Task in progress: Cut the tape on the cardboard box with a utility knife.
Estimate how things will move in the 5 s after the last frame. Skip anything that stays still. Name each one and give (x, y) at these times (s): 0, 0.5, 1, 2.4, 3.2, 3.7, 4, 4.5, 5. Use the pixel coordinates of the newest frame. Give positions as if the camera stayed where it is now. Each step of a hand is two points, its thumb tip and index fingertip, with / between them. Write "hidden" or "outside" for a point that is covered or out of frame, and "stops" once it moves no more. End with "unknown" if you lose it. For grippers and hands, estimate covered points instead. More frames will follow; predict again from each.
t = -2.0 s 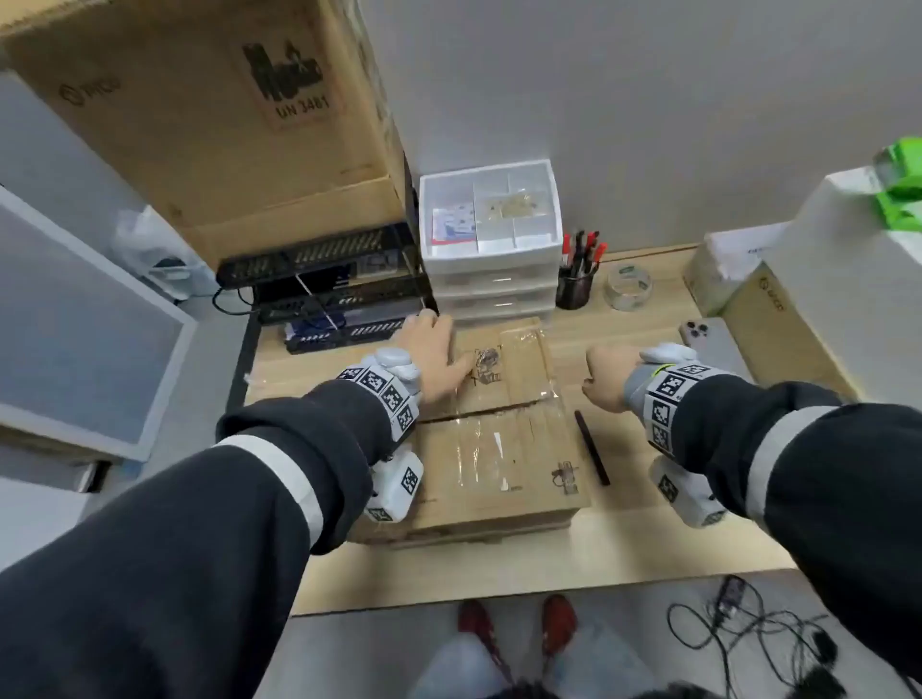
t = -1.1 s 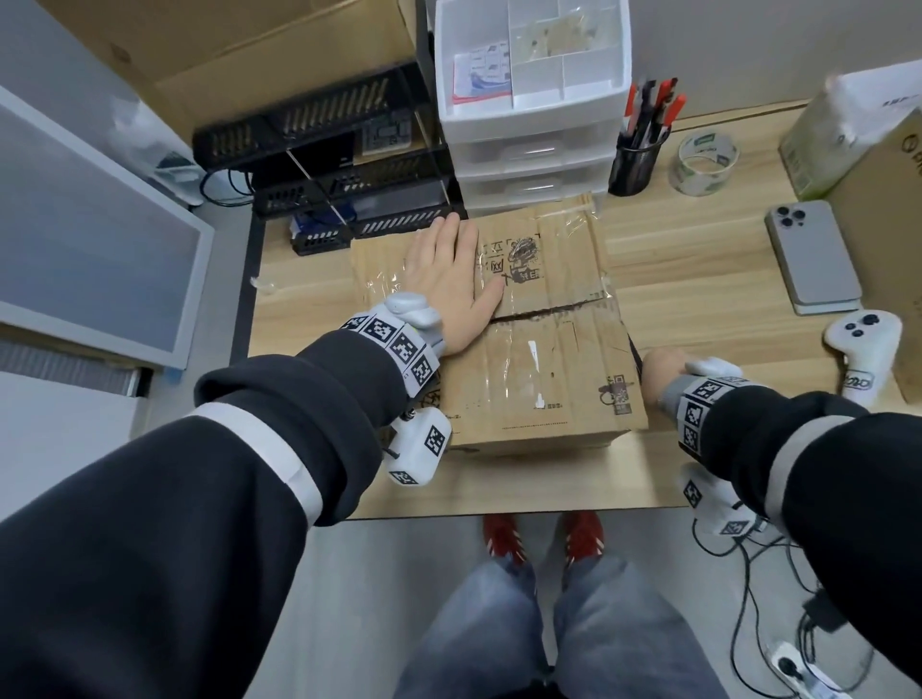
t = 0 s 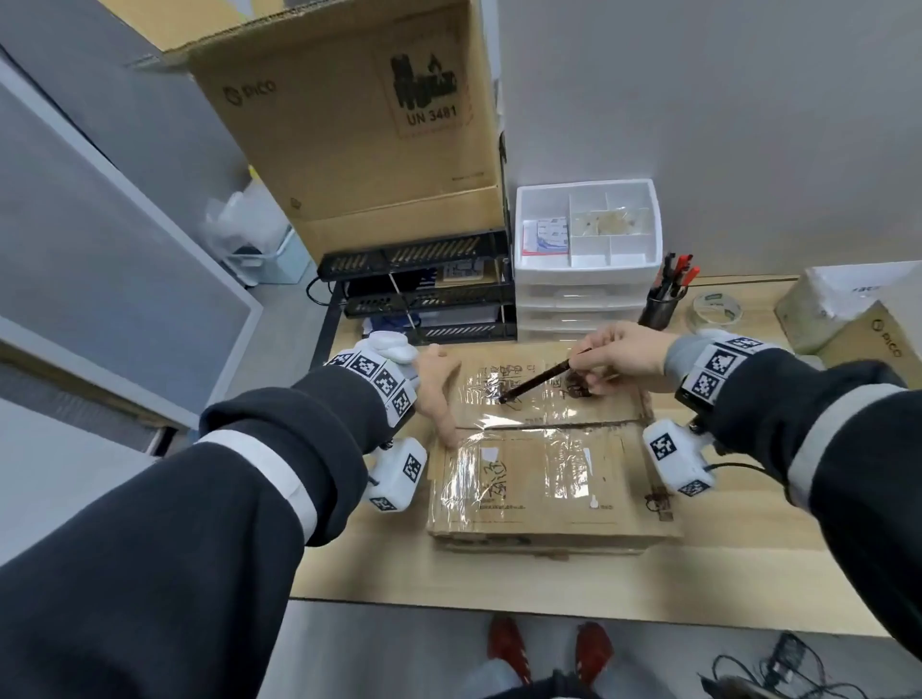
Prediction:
black utility knife: (543, 378) (533, 384) (519, 384) (484, 398) (517, 400) (549, 396) (540, 399) (587, 397) (623, 395)
left hand: (462, 455)/(453, 380) (460, 458)/(450, 394) (467, 471)/(447, 389) (450, 471)/(454, 369) (446, 464)/(451, 385) (471, 459)/(456, 390) (511, 464)/(487, 404) unknown
right hand: (571, 369)/(569, 370) (542, 358)/(535, 381) (525, 363)/(530, 368) (474, 390)/(479, 395) (505, 395)/(509, 397) (534, 394)/(541, 396) (524, 399)/(531, 399) (567, 397)/(574, 397) (596, 397)/(606, 395)

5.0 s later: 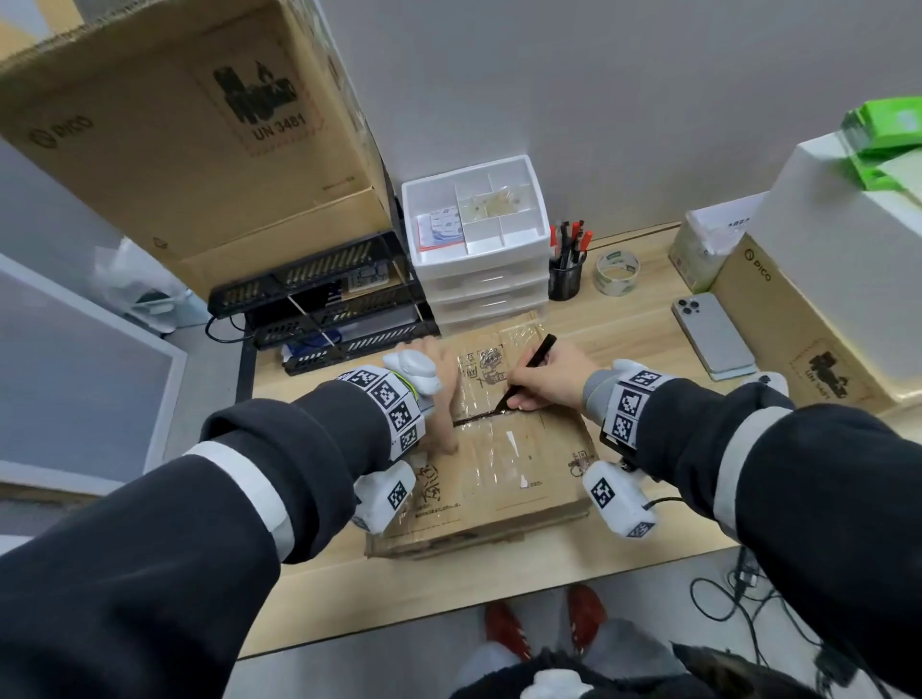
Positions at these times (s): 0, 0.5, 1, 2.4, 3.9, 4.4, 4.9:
black utility knife: (527, 372) (546, 367) (596, 354) (624, 359) (598, 375) (606, 385) (621, 406)
left hand: (461, 457)/(437, 402) (516, 458)/(487, 380) (520, 443)/(504, 384) (510, 416)/(509, 332) (518, 407)/(494, 342) stops
right hand: (508, 379)/(516, 375) (528, 381)/(531, 372) (577, 366)/(585, 358) (615, 351)/(633, 345) (614, 380)/(594, 387) (628, 391)/(607, 400) (645, 411)/(621, 420)

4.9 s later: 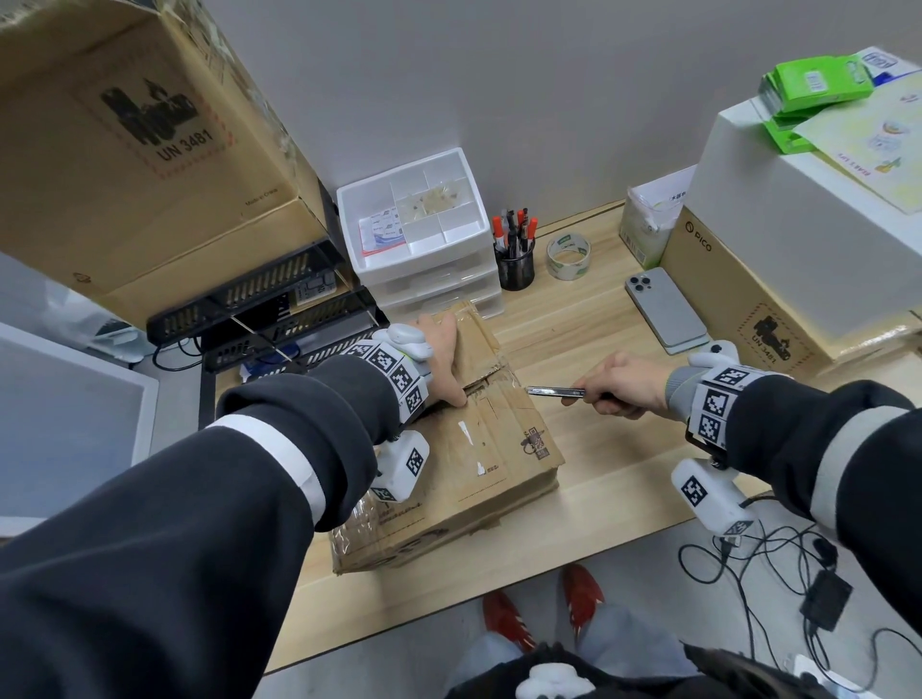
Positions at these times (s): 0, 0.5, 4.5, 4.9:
black utility knife: (569, 393) (597, 376) (503, 299) (540, 368)
taped cardboard box: (441, 444) (439, 443) (428, 457) (435, 465)
left hand: (470, 406)/(442, 348) (467, 411)/(439, 339) (426, 409)/(404, 391) (452, 428)/(429, 363)
right hand: (592, 396)/(570, 408) (603, 388)/(615, 391) (489, 319)/(496, 329) (548, 369)/(556, 397)

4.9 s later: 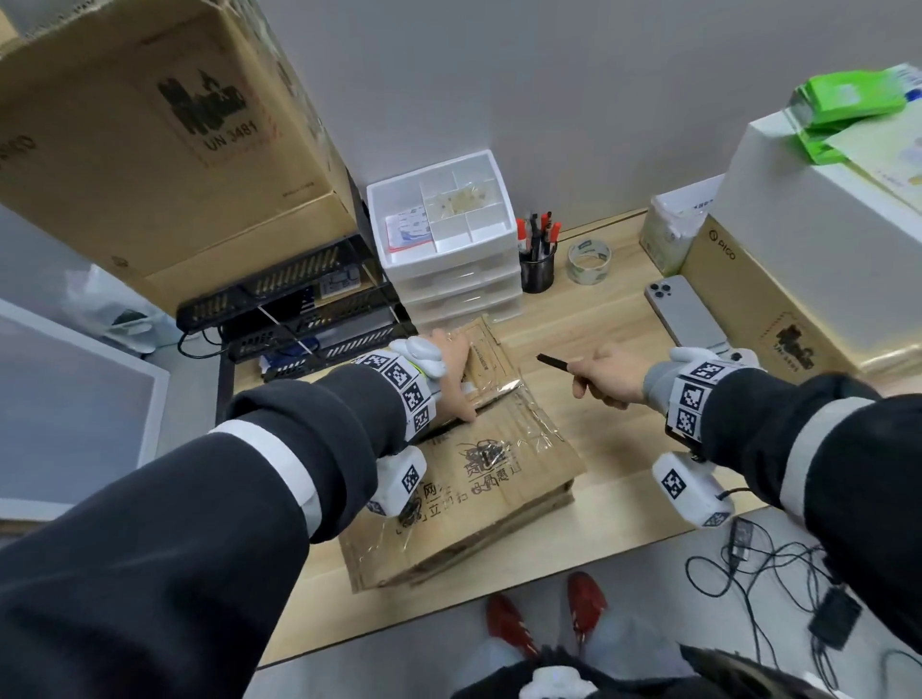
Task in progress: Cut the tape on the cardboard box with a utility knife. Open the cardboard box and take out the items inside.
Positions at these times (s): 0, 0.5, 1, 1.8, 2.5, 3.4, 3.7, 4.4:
black utility knife: (565, 366) (552, 377) (554, 387) (576, 405) (586, 377) (565, 363) (575, 378) hidden
left hand: (476, 422)/(453, 358) (475, 419)/(455, 358) (474, 413)/(455, 370) (476, 419)/(459, 361) (482, 421)/(454, 351) (481, 411)/(467, 360) (469, 405)/(467, 348) (471, 403)/(460, 362)
right hand: (573, 368)/(581, 395) (558, 375)/(563, 399) (563, 389)/(571, 408) (584, 404)/(602, 426) (598, 379)/(601, 400) (581, 376)/(577, 389) (594, 393)/(598, 401) (545, 358)/(543, 363)

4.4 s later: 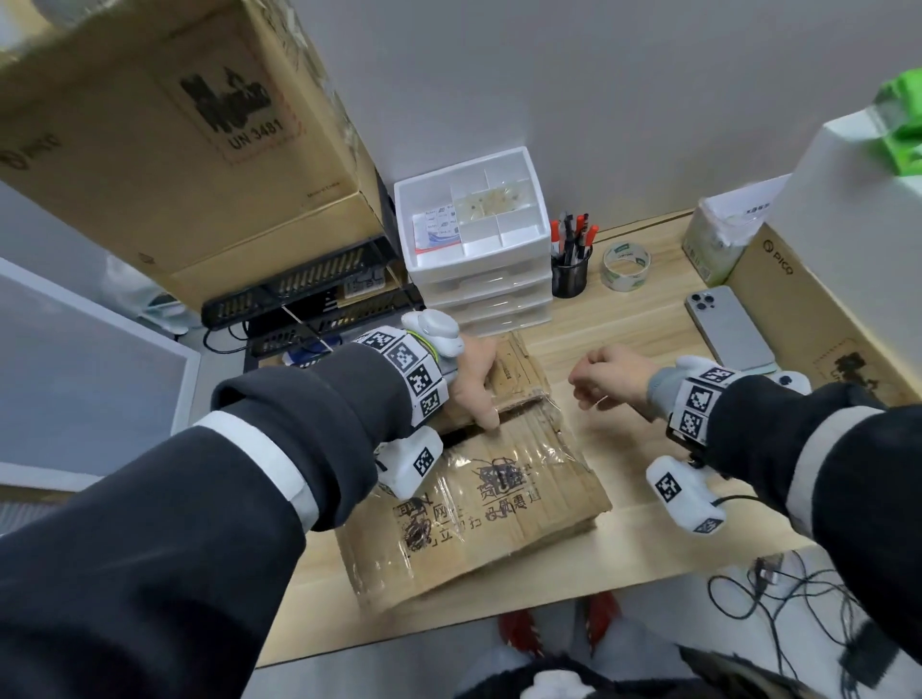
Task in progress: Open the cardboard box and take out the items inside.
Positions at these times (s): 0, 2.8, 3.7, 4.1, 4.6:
taped cardboard box: (468, 473) (488, 476) (510, 482) (512, 478) (510, 498)
left hand: (495, 423)/(484, 377) (414, 469)/(348, 458) (432, 449)/(415, 459) (447, 475)/(440, 476) (429, 527)/(411, 496)
right hand: (575, 376)/(573, 382) (576, 424)/(602, 384) (545, 400)/(554, 392) (548, 426)/(550, 431) (539, 366)/(544, 373)

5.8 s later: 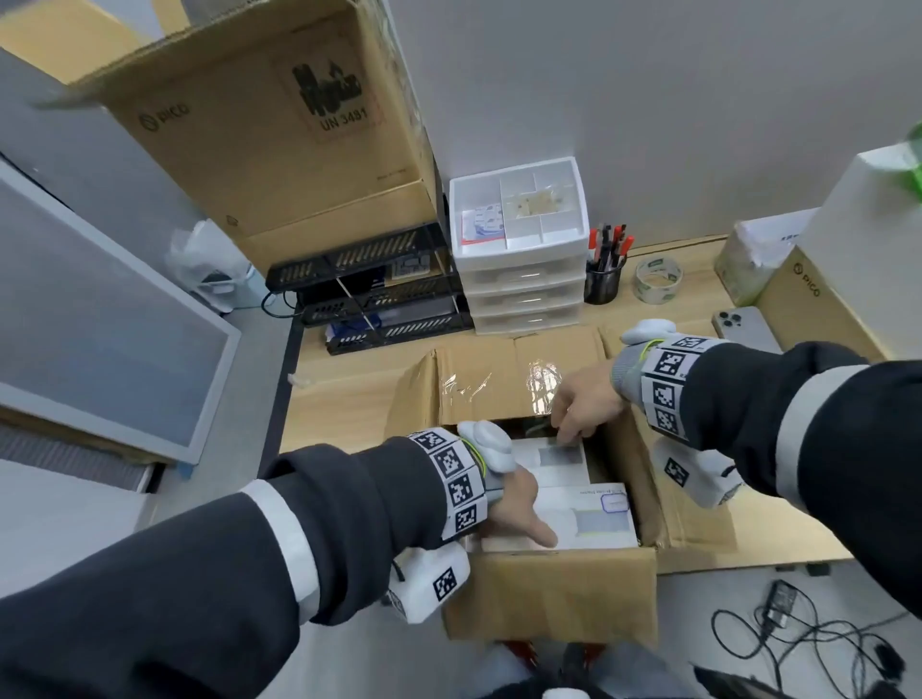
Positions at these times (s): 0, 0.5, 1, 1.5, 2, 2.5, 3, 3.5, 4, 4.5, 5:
taped cardboard box: (536, 476) (542, 461) (534, 446) (538, 466) (542, 470) (547, 472) (545, 459) stops
large clear tub of colored binder clips: hidden (554, 390) (554, 390) (554, 390) (554, 390) (544, 402) (514, 370) (447, 341) (397, 343) (380, 373) (367, 380)
small clear tub of push pins: hidden (488, 404) (488, 404) (488, 404) (488, 404) (488, 404) (488, 404) (488, 404) (488, 404) (478, 409) (500, 376)
left hand: (550, 532)/(500, 517) (510, 385)/(490, 375) (464, 335)/(461, 303) (480, 337)/(479, 337) (480, 341)/(477, 341) (476, 345)/(477, 348) (504, 356)/(481, 327) (486, 339)/(463, 333) (421, 359)/(406, 306) (396, 401)/(379, 341) (384, 409)/(370, 342)
right hand: (558, 439)/(560, 438) (548, 322)/(556, 334) (575, 298)/(560, 283) (604, 328)/(595, 334) (530, 396)/(527, 377) (565, 425)/(541, 383) (528, 409)/(516, 335) (445, 368)/(457, 268) (496, 391)/(511, 376) (473, 417)/(483, 406) (492, 377)/(521, 367)

